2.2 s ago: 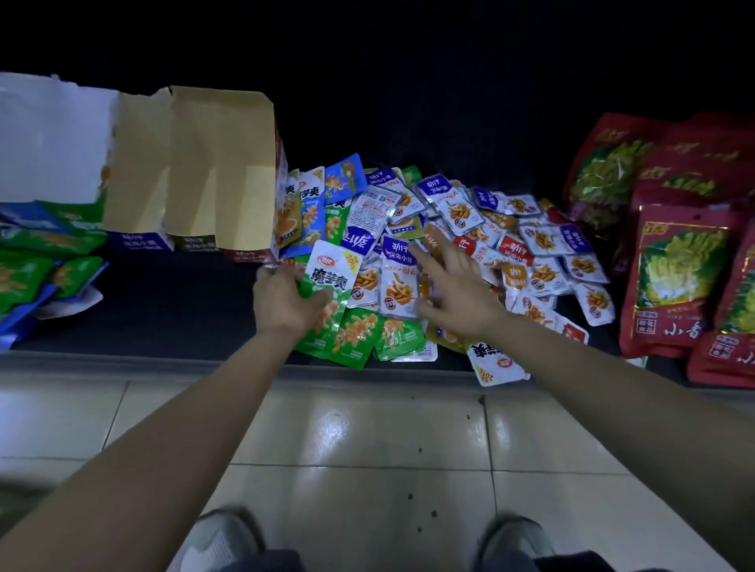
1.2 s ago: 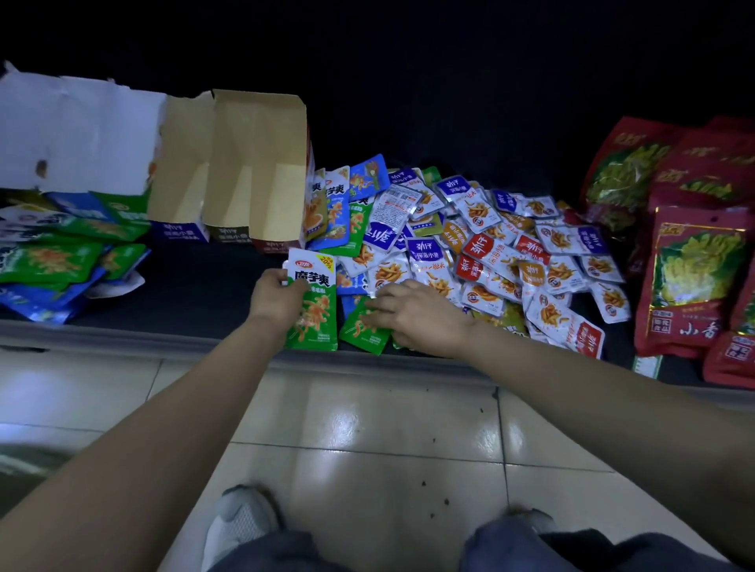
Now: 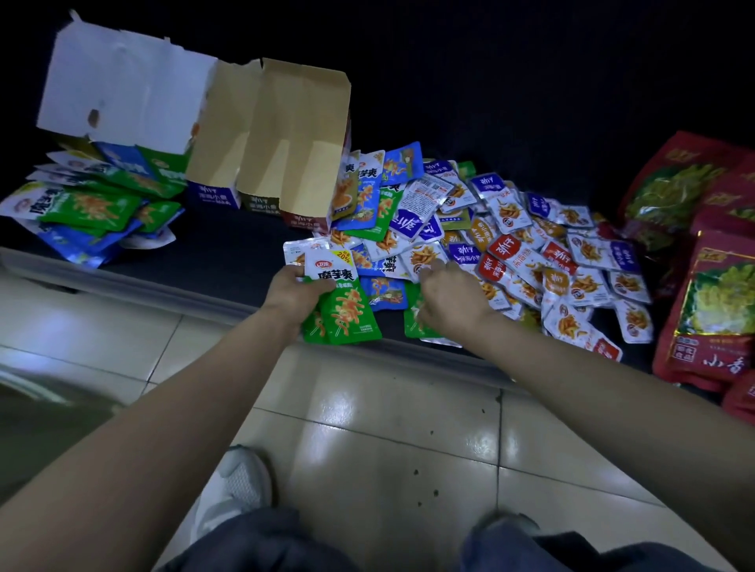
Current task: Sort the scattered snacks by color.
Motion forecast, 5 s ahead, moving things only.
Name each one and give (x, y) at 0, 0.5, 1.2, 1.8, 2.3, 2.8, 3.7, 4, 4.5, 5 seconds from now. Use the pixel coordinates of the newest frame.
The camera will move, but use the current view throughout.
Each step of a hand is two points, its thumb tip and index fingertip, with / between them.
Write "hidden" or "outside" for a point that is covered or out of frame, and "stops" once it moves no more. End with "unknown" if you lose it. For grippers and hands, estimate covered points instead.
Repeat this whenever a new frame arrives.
green snack packet: (314, 316) (327, 318) (291, 319) (291, 316) hidden hidden hidden hidden hidden hidden
green snack packet: (342, 300) (352, 303) (319, 291) (324, 294) (292, 298) (183, 249) hidden hidden hidden hidden
blue snack packet: hidden hidden (355, 259) (345, 246) (275, 242) (163, 206) (92, 162) stops
left hand: (336, 283)/(326, 277) (340, 283)/(330, 276) (296, 276)/(287, 270) (297, 270)/(295, 266) (273, 247)/(276, 239) (93, 231)/(91, 238) (77, 229)/(49, 195) (106, 210)/(111, 192) (333, 291)/(336, 266) (352, 292)/(361, 253)
right hand: (426, 302)/(428, 276) (431, 250)/(438, 255) (386, 290)/(384, 258) (378, 237)/(376, 238) (275, 286)/(289, 224) (161, 224)/(165, 226) (97, 190)/(102, 158) (151, 192)/(145, 194) (394, 314)/(369, 281) (399, 293)/(404, 270)

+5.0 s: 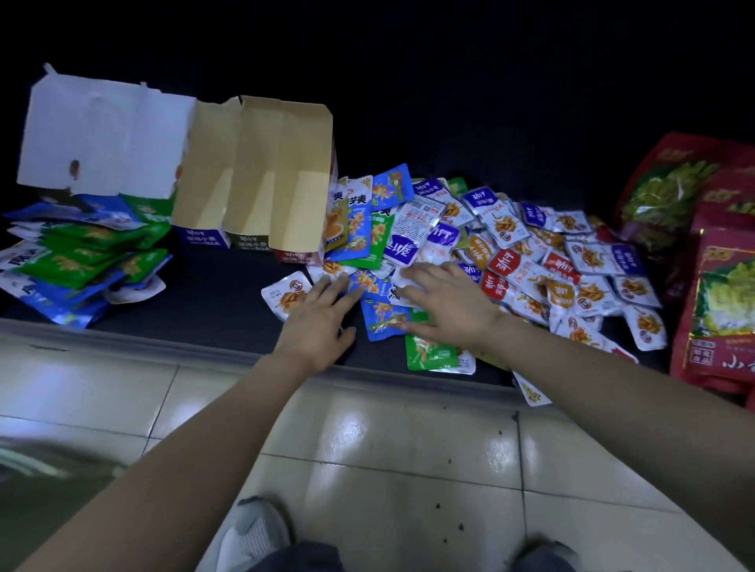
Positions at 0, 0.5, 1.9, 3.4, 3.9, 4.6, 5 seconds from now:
blue snack packet: (385, 315) (385, 315) (420, 300) (301, 310) (342, 299) hidden hidden
blue snack packet: (355, 222) (355, 222) (355, 222) (357, 218) (378, 231) (353, 288) (351, 290)
blue snack packet: (390, 188) (390, 188) (390, 188) (390, 188) (390, 188) (367, 192) (362, 199)
left hand: (353, 325)/(359, 283) (380, 339)/(365, 288) (363, 317)/(377, 291) (303, 309)/(294, 306) (341, 297)/(335, 294) (365, 281)/(340, 287) (363, 283)/(342, 287)
right hand: (402, 322)/(404, 295) (415, 315)/(406, 287) (433, 278)/(433, 264) (368, 232)/(378, 234) (393, 252)/(402, 248) (384, 197)/(389, 188) (367, 212)/(367, 208)

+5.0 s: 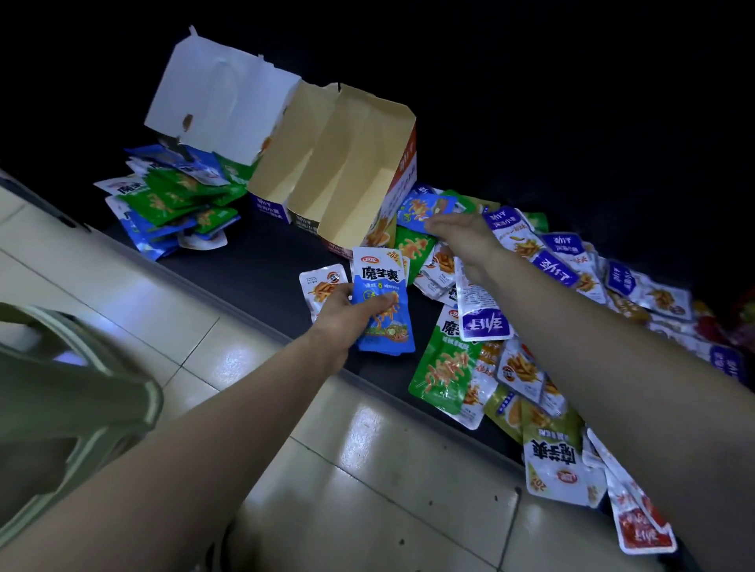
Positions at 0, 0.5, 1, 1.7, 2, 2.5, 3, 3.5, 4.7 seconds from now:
blue snack packet: (382, 300) (386, 303) (397, 312) hidden hidden hidden hidden hidden hidden
blue snack packet: (426, 210) (461, 244) (433, 294) (338, 294) (278, 248) (231, 271) (211, 263) stops
green snack packet: (447, 362) (447, 362) (447, 362) (447, 362) (447, 362) (447, 362) (447, 362) (447, 362) (469, 358)
left hand: (394, 297)/(376, 294) (399, 300)/(381, 294) (402, 295)/(391, 296) (286, 285)/(294, 306) (189, 273)/(174, 252) (162, 270)/(145, 251) (232, 251)/(242, 245) (403, 348)/(401, 311) (439, 322)/(447, 326)
right hand: (424, 226)/(428, 221) (491, 250)/(498, 226) (454, 321)/(451, 288) (330, 307)/(350, 266) (266, 272)/(272, 244) (217, 274)/(229, 240) (284, 255)/(275, 243) (448, 363)/(447, 313) (469, 342)/(489, 354)

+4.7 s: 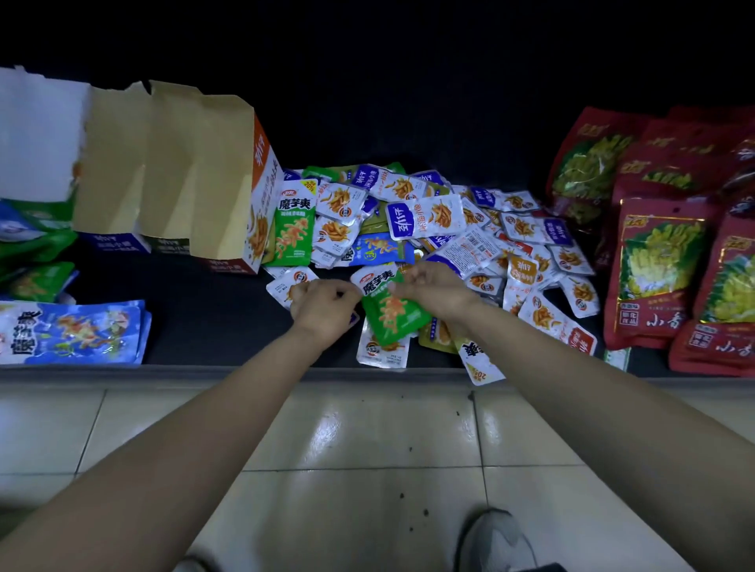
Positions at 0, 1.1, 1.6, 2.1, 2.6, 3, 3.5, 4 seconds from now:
green snack packet: (390, 303) (334, 317) (282, 359) (275, 367) (260, 363) (257, 360) (290, 359) (313, 349)
blue snack packet: (375, 250) (356, 272) (292, 328) (283, 329) (270, 318) (267, 314) (305, 317) (333, 310)
green snack packet: (293, 223) (293, 223) (293, 223) (331, 221) (345, 262) (345, 262) (345, 262) (392, 264)
open red cardboard box: (234, 185) (234, 185) (234, 185) (234, 185) (251, 174) (235, 170) stops
left hand: (351, 284)/(360, 286) (311, 292)/(322, 289) (268, 318)/(273, 312) (259, 313)/(257, 307) (246, 298)/(241, 289) (242, 296)/(241, 287) (283, 297)/(284, 289) (316, 286)/(316, 276)
right hand: (384, 290)/(404, 292) (373, 283)/(358, 269) (316, 269)/(304, 255) (325, 273)/(318, 256) (264, 203)/(297, 176) (286, 253)/(275, 231) (369, 255)/(363, 228) (391, 272)/(414, 251)

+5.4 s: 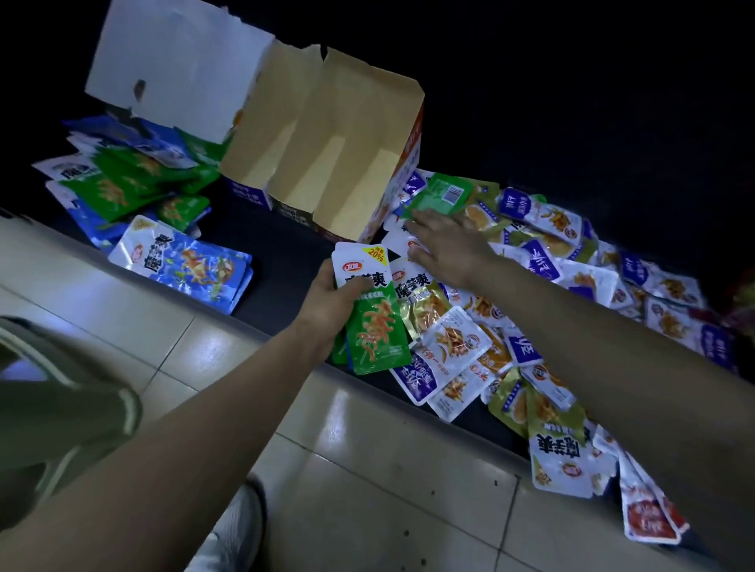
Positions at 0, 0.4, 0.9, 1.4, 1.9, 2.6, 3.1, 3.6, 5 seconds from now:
green snack packet: (372, 309) (382, 308) (397, 313) hidden hidden hidden hidden hidden hidden
green snack packet: (434, 200) (453, 255) (474, 254) (301, 268) (235, 228) (227, 230) stops
left hand: (371, 280)/(360, 260) (379, 279)/(372, 261) (378, 282)/(376, 266) (273, 254)/(267, 250) (167, 253)/(159, 216) (201, 242)/(215, 227) (366, 253)/(363, 231) (349, 231)/(347, 228) (415, 296)/(409, 275)
right hand: (409, 244)/(405, 216) (478, 274)/(466, 219) (459, 250)/(471, 248) (298, 283)/(301, 271) (251, 235)/(258, 223) (267, 231)/(257, 232) (413, 260)/(422, 225) (406, 241)/(407, 202) (457, 249)/(465, 234)

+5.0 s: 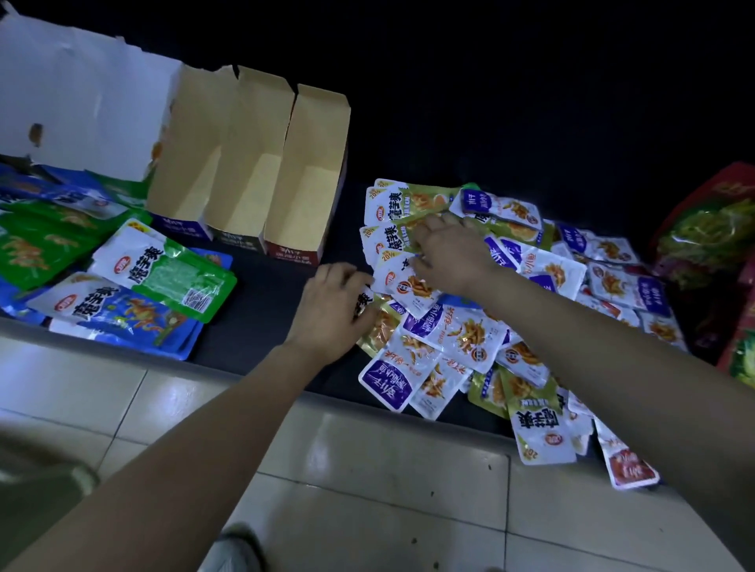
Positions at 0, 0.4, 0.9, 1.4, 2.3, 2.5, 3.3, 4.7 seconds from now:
bunch of gold snack packets: (410, 204) (399, 208) (401, 227) (424, 203) (377, 264) (381, 272) (351, 291) (111, 263)
left hand: (378, 303)/(368, 283) (378, 296)/(377, 274) (374, 295)/(368, 274) (371, 299)/(368, 265) (367, 264)/(371, 255) (362, 283)/(372, 274) (354, 303)/(349, 286) (119, 306)/(85, 257)
right hand: (410, 249)/(415, 232) (403, 239)/(412, 185) (400, 250)/(423, 208) (437, 191)/(453, 173) (383, 269)/(409, 248) (398, 266)/(430, 246) (382, 302)/(385, 290) (144, 275)/(148, 226)

